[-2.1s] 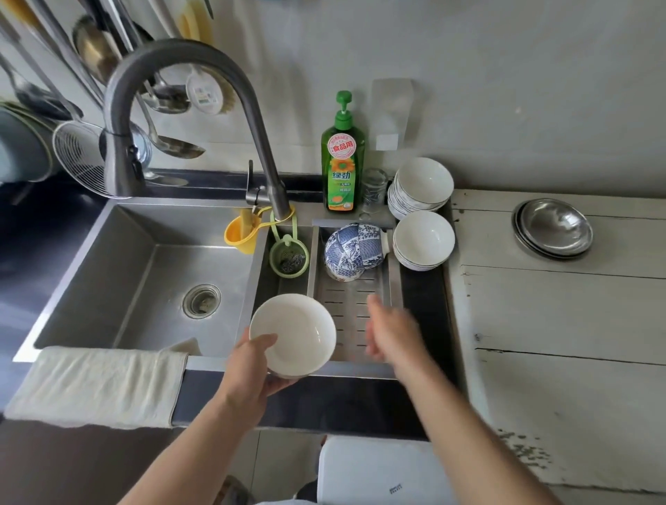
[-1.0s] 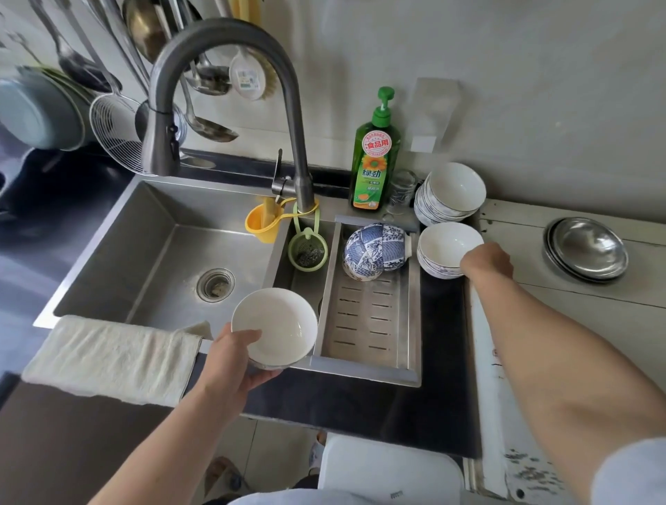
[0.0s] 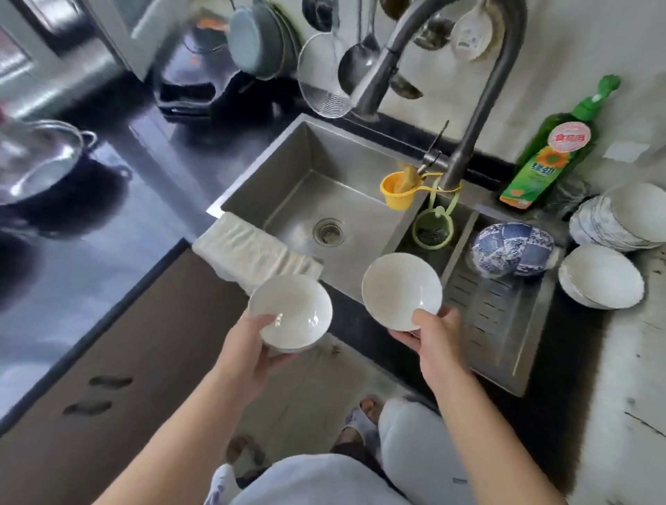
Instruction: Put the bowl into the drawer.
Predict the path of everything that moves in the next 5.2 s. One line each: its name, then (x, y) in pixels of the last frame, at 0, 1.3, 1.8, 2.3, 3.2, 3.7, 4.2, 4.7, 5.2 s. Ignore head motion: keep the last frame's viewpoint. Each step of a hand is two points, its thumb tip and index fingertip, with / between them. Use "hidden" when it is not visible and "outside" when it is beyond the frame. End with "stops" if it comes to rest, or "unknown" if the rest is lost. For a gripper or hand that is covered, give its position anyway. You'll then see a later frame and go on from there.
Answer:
white bowl with blue floral pattern: (290, 312) outside outside hidden hidden hidden hidden hidden outside
white bowl with blue floral pattern: (402, 292) outside outside outside outside outside outside outside outside
left hand: (276, 318)/(275, 295) outside outside unknown
right hand: (410, 318)/(424, 301) outside outside outside outside outside outside outside outside

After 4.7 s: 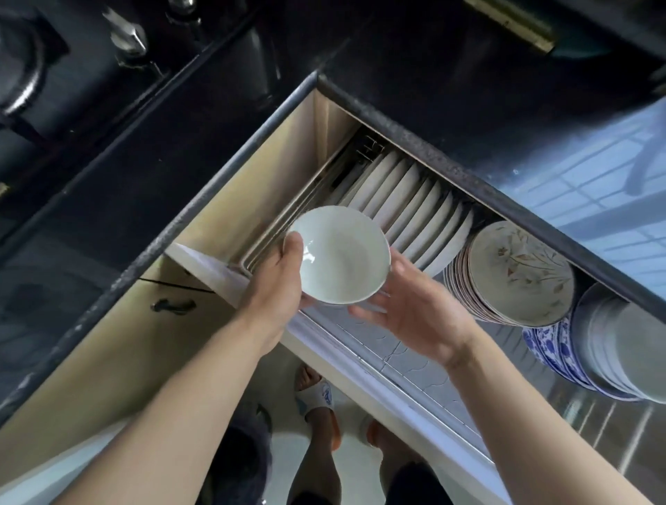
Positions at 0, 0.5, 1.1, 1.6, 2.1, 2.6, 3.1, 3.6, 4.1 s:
white bowl with blue floral pattern: (337, 255) (366, 306) (319, 271) (320, 274) (315, 266) stops
left hand: (295, 231)/(311, 234) (264, 253)/(267, 268) (268, 253)/(267, 263) (265, 260)/(271, 279) outside unknown
right hand: (380, 262)/(359, 244) (379, 305)/(385, 294) (301, 261)/(338, 261) (312, 274)/(349, 262) outside unknown

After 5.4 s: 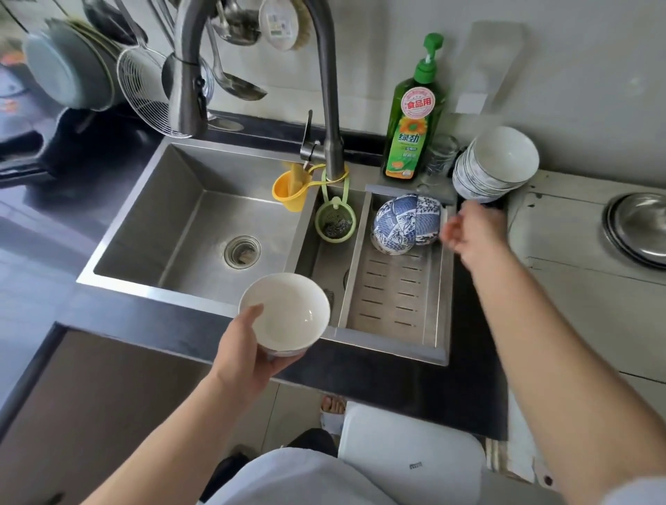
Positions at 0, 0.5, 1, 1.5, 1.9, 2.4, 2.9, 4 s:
white bowl with blue floral pattern: (284, 313) (282, 314) (262, 311) (137, 420) outside outside outside outside
white bowl with blue floral pattern: (504, 157) (505, 154) (411, 215) (190, 320) outside outside outside outside
left hand: (270, 306)/(271, 300) (263, 307)/(262, 299) (226, 312)/(233, 306) (46, 480)/(72, 452) outside outside outside outside
right hand: (454, 218)/(449, 219) (506, 181)/(500, 180) (424, 238)/(420, 229) (185, 348)/(191, 324) outside outside outside outside

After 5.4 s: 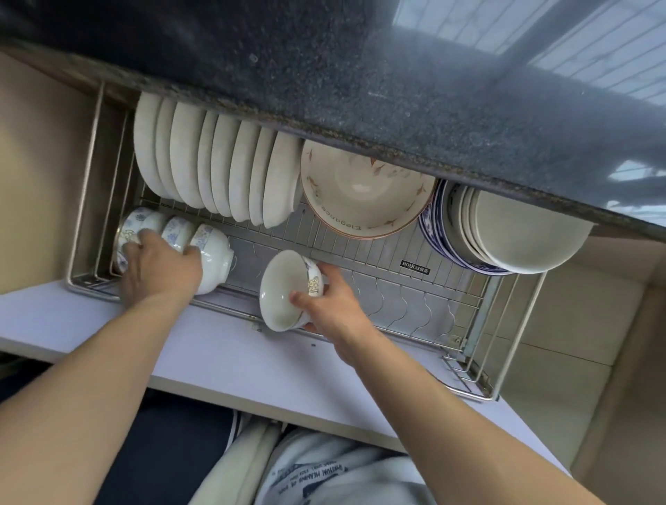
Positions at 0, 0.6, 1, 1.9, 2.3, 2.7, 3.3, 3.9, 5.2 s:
white bowl with blue floral pattern: (290, 291) (246, 263) (236, 258) hidden hidden hidden hidden hidden hidden
left hand: (189, 248)/(153, 245) (209, 247)/(187, 244) (192, 241)/(171, 231) outside outside outside outside outside outside
right hand: (291, 293)/(308, 265) (209, 279)/(260, 251) (200, 282)/(247, 251) outside outside outside outside outside outside

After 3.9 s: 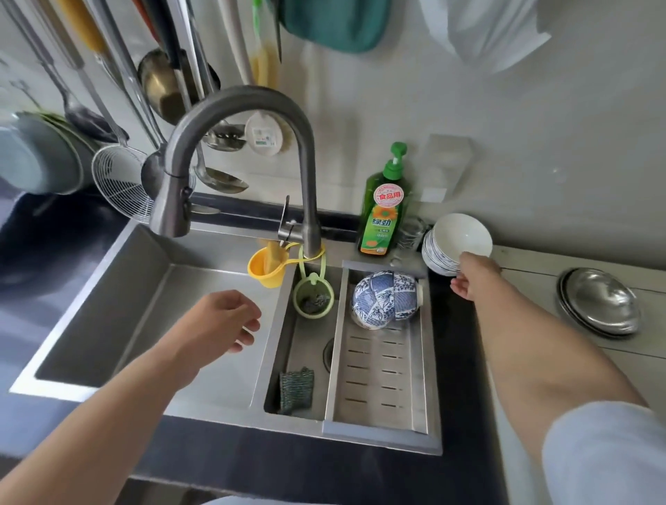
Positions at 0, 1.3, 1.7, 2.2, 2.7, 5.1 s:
white bowl with blue floral pattern: (461, 238) (296, 335) (270, 337) (260, 337) (261, 338) hidden
left hand: (251, 312)/(258, 324) (279, 325)/(281, 316) (256, 331)/(257, 322) (244, 332)/(247, 325) (248, 336)/(248, 328) unknown
right hand: (463, 266)/(461, 268) (356, 328)/(354, 360) (456, 268)/(447, 275) (450, 265)/(444, 266) (463, 263)/(453, 263) unknown

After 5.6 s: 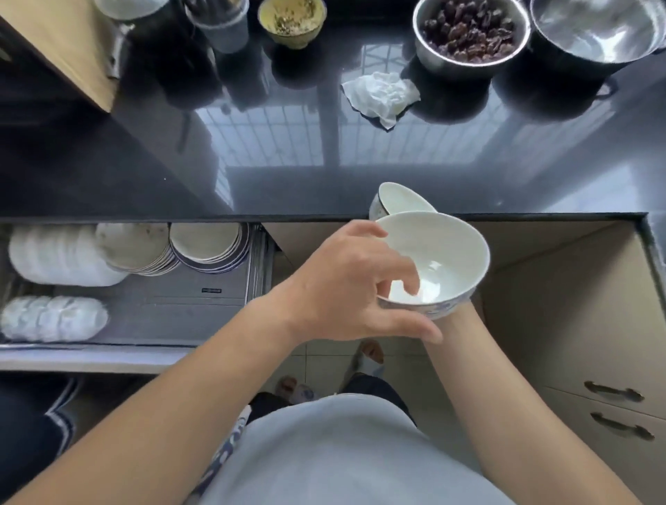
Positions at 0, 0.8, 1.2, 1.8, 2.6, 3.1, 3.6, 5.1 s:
white bowl with blue floral pattern: (430, 262) (21, 237) (68, 283) (64, 300) (68, 301) (39, 272) (39, 272) hidden
white bowl with blue floral pattern: hidden (182, 246) (160, 291) (140, 307) (153, 306) (123, 313) (106, 315) hidden
left hand: (436, 325)/(406, 291) (115, 245)/(113, 264) (122, 291)/(120, 302) (99, 306)/(96, 311) (92, 303)/(88, 309) (114, 289)/(113, 299) (104, 310)/(105, 310) (525, 503)/(492, 493)

